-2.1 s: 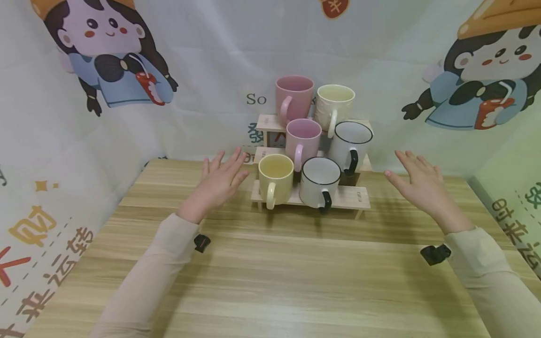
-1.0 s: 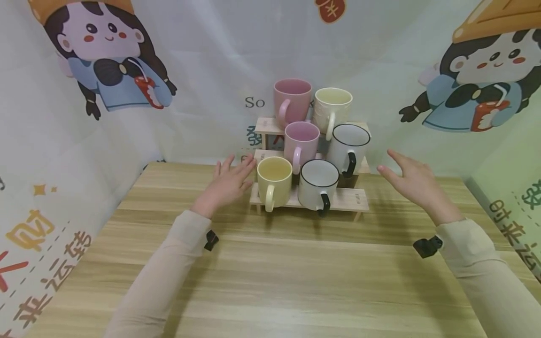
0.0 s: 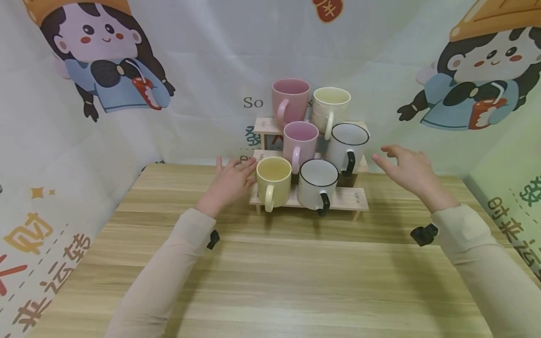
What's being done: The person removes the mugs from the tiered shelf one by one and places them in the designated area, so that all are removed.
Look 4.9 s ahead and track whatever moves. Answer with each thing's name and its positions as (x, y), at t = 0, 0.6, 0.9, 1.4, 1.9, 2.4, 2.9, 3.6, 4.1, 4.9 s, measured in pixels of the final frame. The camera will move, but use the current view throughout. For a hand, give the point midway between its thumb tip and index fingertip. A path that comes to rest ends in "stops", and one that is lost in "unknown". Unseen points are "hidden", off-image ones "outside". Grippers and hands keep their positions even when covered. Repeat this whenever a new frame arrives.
cream textured mug: (330, 108) (330, 108) (330, 108) (330, 108) (330, 108) (330, 108) (330, 108) (330, 108) (330, 106) (333, 92)
right hand: (363, 153) (361, 147) (359, 144) (354, 141) (346, 129) (338, 122) (330, 119) (321, 123) (319, 125) (327, 112)

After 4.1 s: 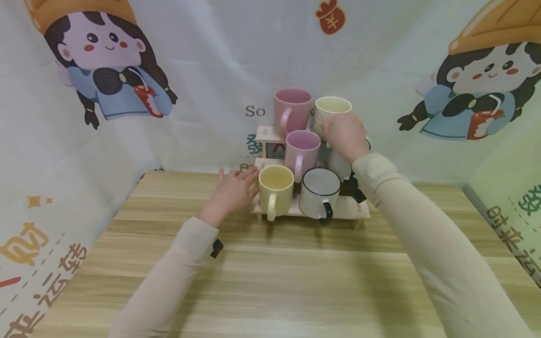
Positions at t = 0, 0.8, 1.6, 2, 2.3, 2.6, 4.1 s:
cream textured mug: (331, 115) (335, 101) (371, 97) (389, 108) (395, 116) (395, 127) (380, 174)
right hand: (321, 133) (329, 120) (364, 119) (381, 128) (386, 137) (386, 145) (372, 183)

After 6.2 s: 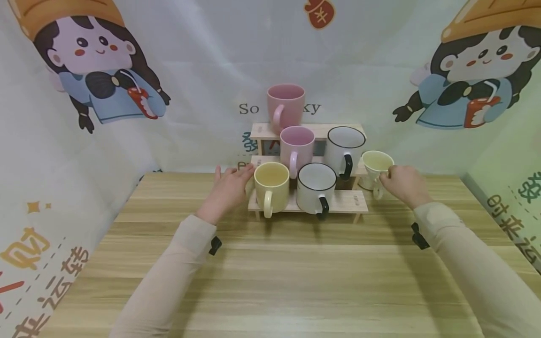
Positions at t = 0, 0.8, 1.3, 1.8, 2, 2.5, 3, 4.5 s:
right hand: (373, 178) (376, 159) (367, 144) (349, 136) (342, 133) (329, 124) (311, 119) (270, 123)

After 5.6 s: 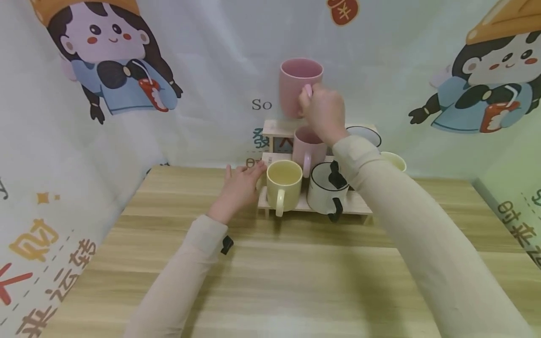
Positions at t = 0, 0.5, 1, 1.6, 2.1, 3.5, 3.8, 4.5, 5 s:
large dusty pink mug: (300, 86) (333, 82) (373, 84) (412, 99) (435, 121) (426, 167) stops
right hand: (299, 101) (332, 97) (367, 99) (402, 112) (424, 131) (417, 171) (417, 174) (413, 176) (410, 177)

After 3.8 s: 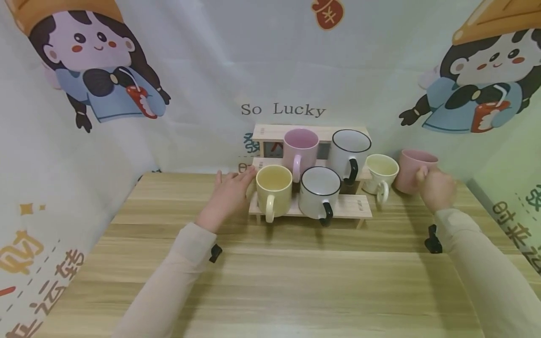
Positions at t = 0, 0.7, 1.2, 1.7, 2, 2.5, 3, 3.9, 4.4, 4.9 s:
white mug with black rim and handle: (348, 154) (348, 154) (348, 154) (348, 154) (348, 154) (348, 154) (348, 154) (350, 154) (351, 154) (356, 162)
right hand: (410, 176) (406, 179) (403, 179) (403, 178) (399, 178) (389, 174) (371, 169) (344, 169) (347, 169) (355, 174)

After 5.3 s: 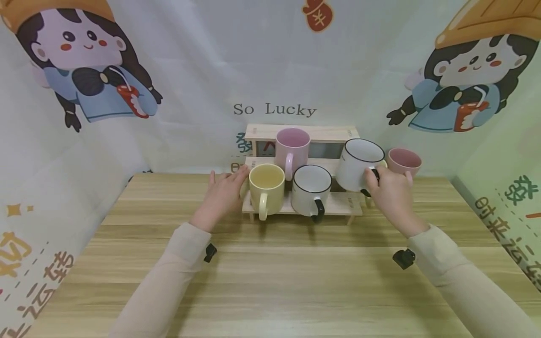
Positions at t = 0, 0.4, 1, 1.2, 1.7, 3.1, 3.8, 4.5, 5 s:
white mug with black rim and handle: (360, 164) (378, 168) (400, 180) (402, 185) (397, 194) (389, 194) stops
right hand: (359, 178) (377, 182) (396, 194) (398, 197) (393, 201) (378, 205) (373, 193) (336, 178) (319, 171)

